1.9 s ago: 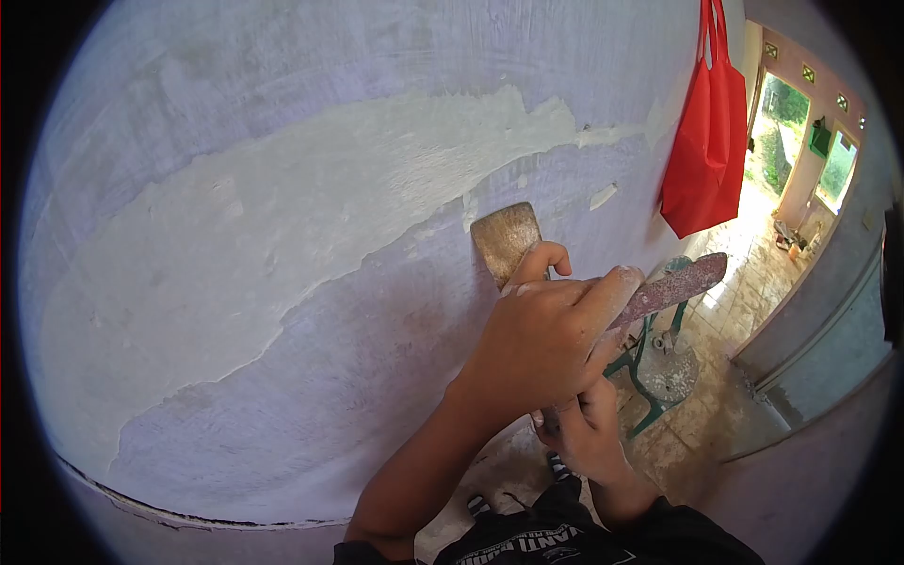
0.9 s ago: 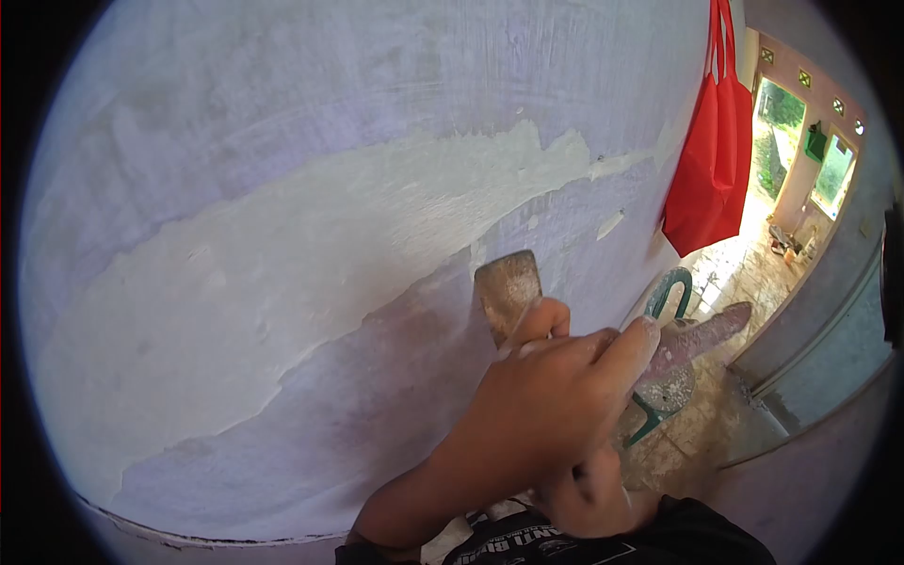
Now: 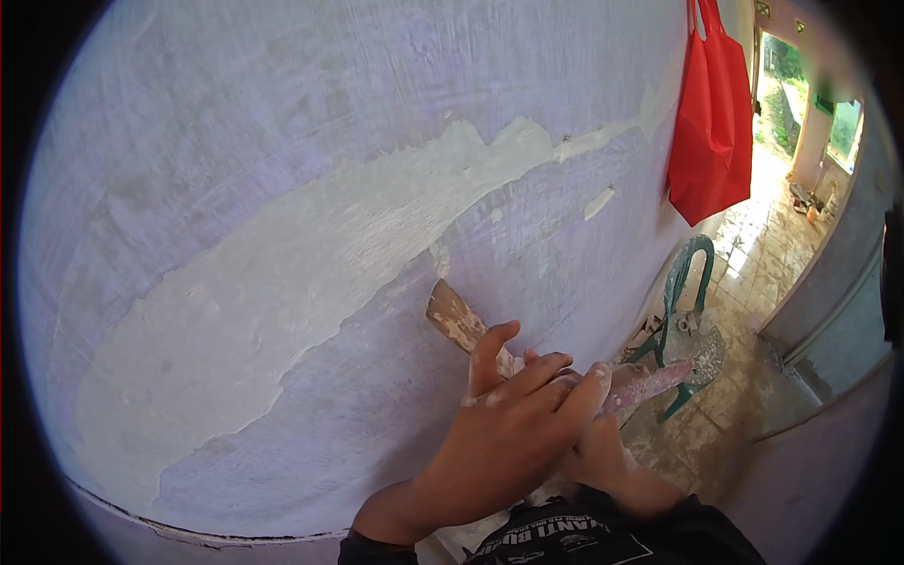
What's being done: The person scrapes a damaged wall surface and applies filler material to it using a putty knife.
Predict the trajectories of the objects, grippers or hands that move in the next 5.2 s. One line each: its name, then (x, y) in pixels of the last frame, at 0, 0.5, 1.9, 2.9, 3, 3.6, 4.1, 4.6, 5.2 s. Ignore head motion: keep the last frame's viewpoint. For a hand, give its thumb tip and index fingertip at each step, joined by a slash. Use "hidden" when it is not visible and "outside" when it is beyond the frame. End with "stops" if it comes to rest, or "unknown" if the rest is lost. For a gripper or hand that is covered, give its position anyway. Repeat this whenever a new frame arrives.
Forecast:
putty knife with rusty brown blade: (460, 322) (451, 314) (476, 306) (488, 297) (487, 292) (490, 292) (483, 299) (500, 316) (587, 415)
putty knife with speckled maroon handle: (638, 388) (636, 312) (658, 337) (638, 354) (645, 348) (656, 363) (658, 368) (657, 325) (560, 397)
left hand: (567, 402)/(592, 375) (565, 333)/(574, 297) (590, 344)/(605, 312) (563, 348)/(591, 321) (573, 340)/(598, 311) (593, 352)/(613, 323) (586, 350)/(614, 318) (604, 349)/(613, 320) (545, 412)/(553, 407)
right hand: (534, 435)/(538, 408) (571, 386)/(571, 358) (530, 441)/(522, 437) (496, 434)/(496, 428) (505, 421)/(505, 412) (545, 410)/(536, 399) (544, 431)/(537, 431) (561, 391)/(544, 395) (614, 434)/(608, 425)

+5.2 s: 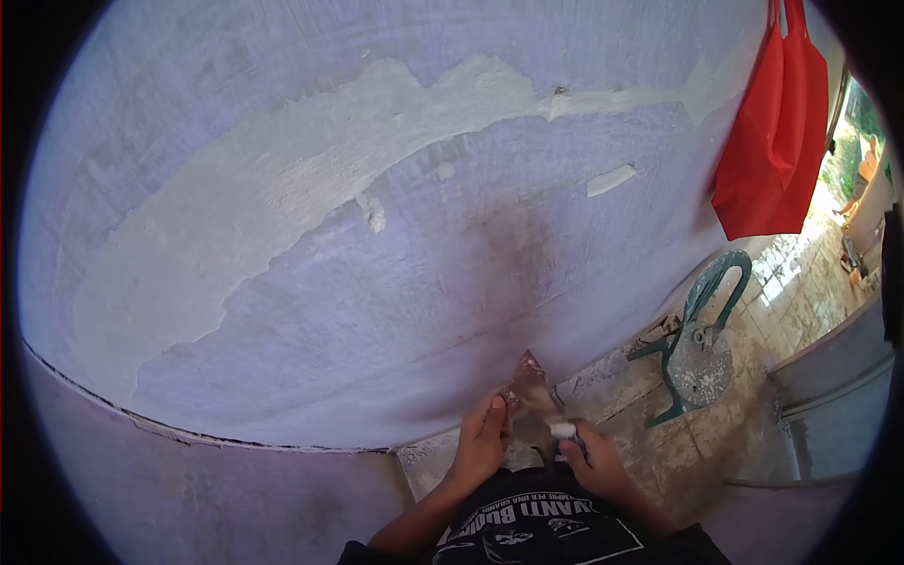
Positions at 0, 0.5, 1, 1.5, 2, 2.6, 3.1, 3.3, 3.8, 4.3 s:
putty knife with rusty brown blade: (545, 410) (599, 435) (624, 434) (627, 427) (635, 417) (562, 436) (529, 353) (531, 322) (508, 297) (505, 297)
putty knife with speckled maroon handle: (521, 383) (575, 410) (593, 411) (591, 416) (586, 399) (518, 402) (570, 453) (588, 420) (602, 350) (612, 328)
left hand: (497, 394)/(513, 389) (565, 420)/(564, 417) (581, 419)/(581, 422) (583, 421)/(583, 419) (574, 414)/(572, 405) (494, 424)/(501, 404) (538, 432)/(565, 402) (551, 399)/(573, 389) (560, 352)/(572, 333) (571, 340)/(580, 316)
right hand: (565, 440)/(564, 428) (628, 444)/(629, 443) (653, 443)/(647, 450) (649, 449)/(644, 452) (653, 439)/(652, 443) (596, 452)/(601, 452) (554, 397)/(534, 399) (542, 385)/(525, 383) (524, 369)/(510, 385) (527, 370)/(521, 384)

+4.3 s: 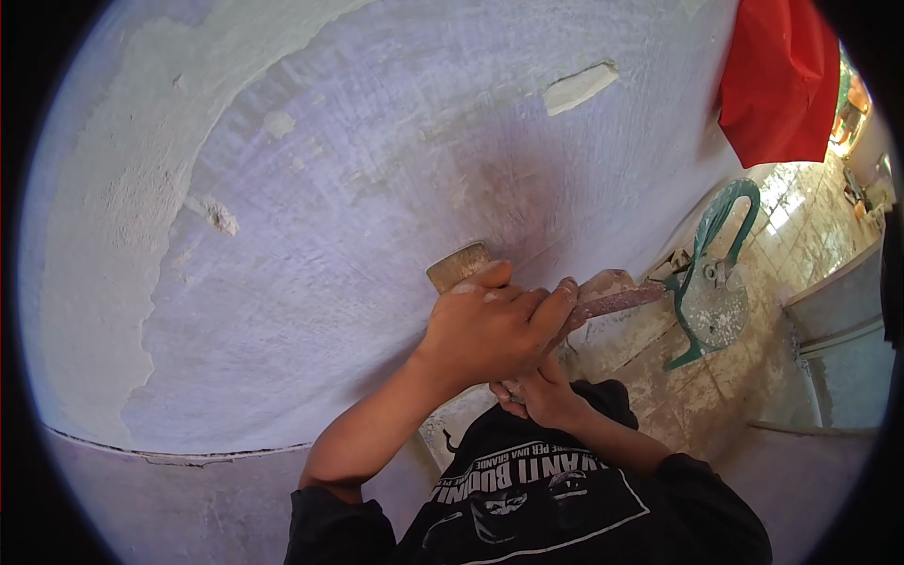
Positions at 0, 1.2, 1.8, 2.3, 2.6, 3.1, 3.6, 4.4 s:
putty knife with rusty brown blade: (460, 270) (460, 267) (464, 265) (456, 271) (454, 272) (451, 262) (445, 257) (434, 233)
putty knife with speckled maroon handle: (609, 298) (606, 302) (606, 295) (599, 294) (595, 288) (606, 282) (602, 269) (613, 256)
left hand: (554, 317)/(562, 287) (563, 311)/(563, 283) (562, 307)/(563, 277) (562, 317)/(559, 290) (556, 309)/(553, 281) (559, 312)/(554, 279) (558, 300)/(550, 266) (554, 294)/(547, 254)
right hand: (503, 358)/(499, 375) (496, 366)/(489, 365) (509, 340)/(501, 368) (502, 353)/(488, 374) (499, 349)/(486, 374) (499, 347)/(484, 371) (497, 350)/(486, 373) (488, 345)/(474, 362)

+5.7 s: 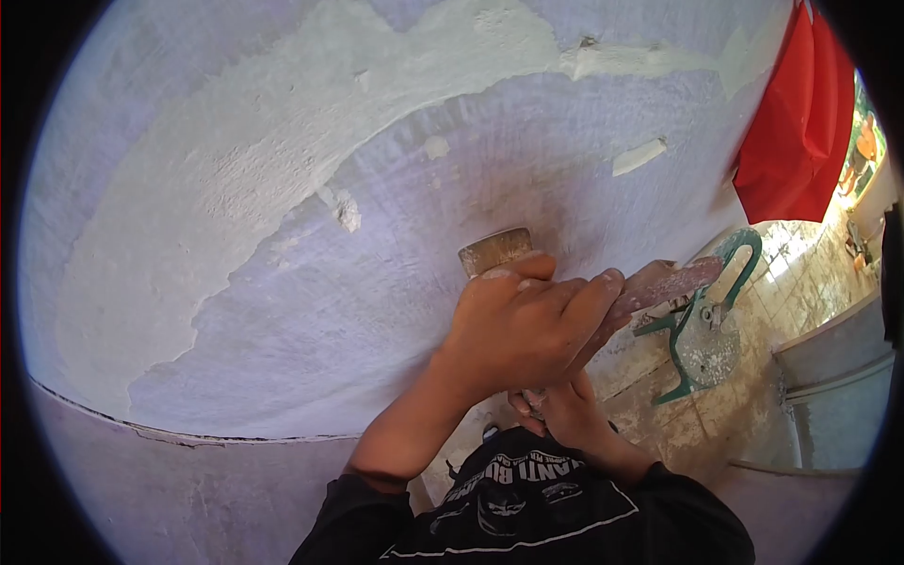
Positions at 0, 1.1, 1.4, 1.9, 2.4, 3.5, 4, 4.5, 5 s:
putty knife with rusty brown blade: (497, 254) (506, 247) (499, 247) (514, 247) (524, 234) (509, 246) (507, 322) (512, 247) (510, 250)
putty knife with speckled maroon handle: (657, 288) (664, 285) (663, 288) (669, 282) (678, 265) (659, 268) (605, 336) (656, 275) (652, 272)
left hand: (610, 313)/(602, 283) (608, 310)/(608, 276) (607, 312)/(611, 274) (621, 304)/(621, 269) (636, 278)/(631, 243) (617, 297)/(610, 258) (580, 359)/(565, 345) (612, 305)/(598, 282) (628, 300)/(590, 305)
right hand: (535, 355)/(520, 388) (540, 351)/(524, 379) (539, 355)/(528, 385) (544, 353)/(533, 373) (551, 338)/(538, 359) (544, 341)/(526, 357) (537, 392)/(531, 406) (522, 359)/(516, 380) (537, 367)/(525, 369)

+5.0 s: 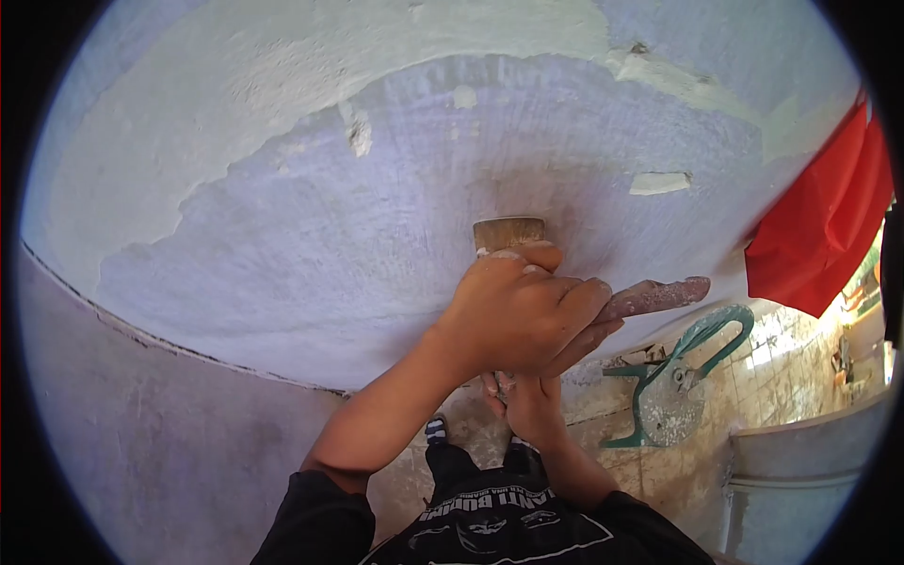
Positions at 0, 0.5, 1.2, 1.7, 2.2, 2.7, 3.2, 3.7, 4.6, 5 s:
putty knife with rusty brown blade: (508, 236) (507, 239) (510, 258) (511, 260) (496, 266) (499, 264) (488, 264) (487, 257) (480, 261) (485, 248)
putty knife with speckled maroon handle: (643, 298) (638, 307) (591, 367) (597, 346) (598, 333) (600, 336) (593, 335) (603, 336) (595, 331) (608, 319)
left hand: (610, 318)/(571, 311) (603, 334)/(576, 308) (558, 353)/(599, 337) (567, 351)/(553, 331) (570, 343)/(541, 332) (570, 345)/(545, 334) (562, 344)/(550, 326) (565, 346)/(555, 326) (571, 343)/(538, 332) (577, 333)/(560, 317)
right hand: (500, 362)/(487, 360) (520, 338)/(497, 356) (527, 360)/(502, 378) (505, 357)/(487, 381) (508, 351)/(485, 381) (505, 359)/(483, 372) (498, 359)/(479, 384) (497, 360)/(483, 390) (493, 361)/(481, 393) (506, 353)/(489, 379)

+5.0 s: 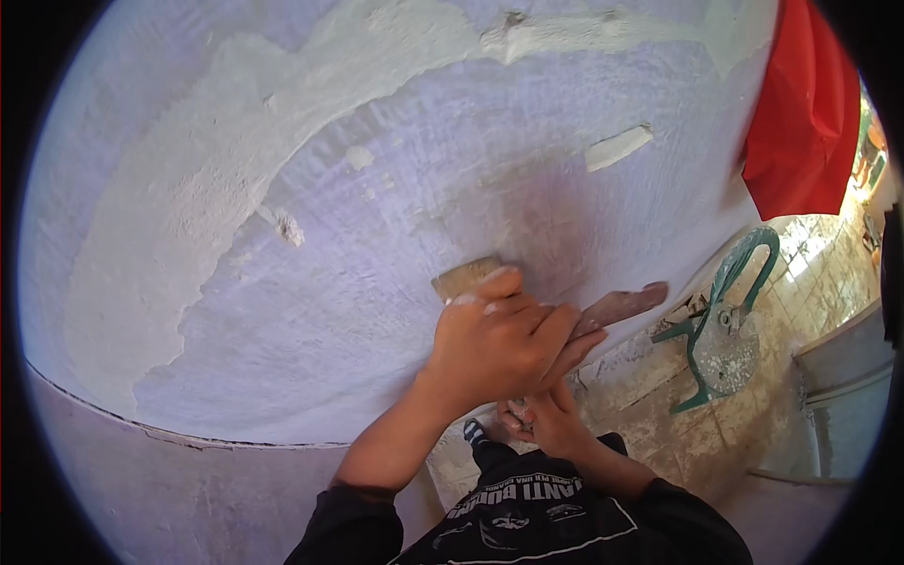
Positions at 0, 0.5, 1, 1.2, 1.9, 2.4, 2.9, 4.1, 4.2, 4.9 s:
putty knife with rusty brown blade: (466, 278) (494, 269) (491, 264) (486, 273) (495, 250) (500, 258) (488, 249) (493, 254) (494, 254) (466, 260)
putty knife with speckled maroon handle: (612, 309) (631, 303) (635, 289) (631, 309) (638, 298) (646, 297) (638, 275) (648, 292) (649, 293) (626, 289)
left hand: (584, 334)/(560, 324) (605, 325)/(570, 325) (601, 319)/(579, 306) (603, 332)/(576, 320) (612, 317)/(564, 321) (619, 315)/(580, 313) (612, 307)/(575, 299) (621, 321)/(576, 323) (622, 319)/(576, 325) (595, 323)/(543, 328)
right hand: (523, 372)/(515, 401) (545, 363)/(521, 394) (542, 362)/(530, 387) (542, 368)/(518, 394) (546, 349)/(519, 373) (550, 357)/(530, 380) (553, 345)/(527, 370) (544, 365)/(536, 404) (542, 368)/(534, 404) (526, 365)/(505, 395)

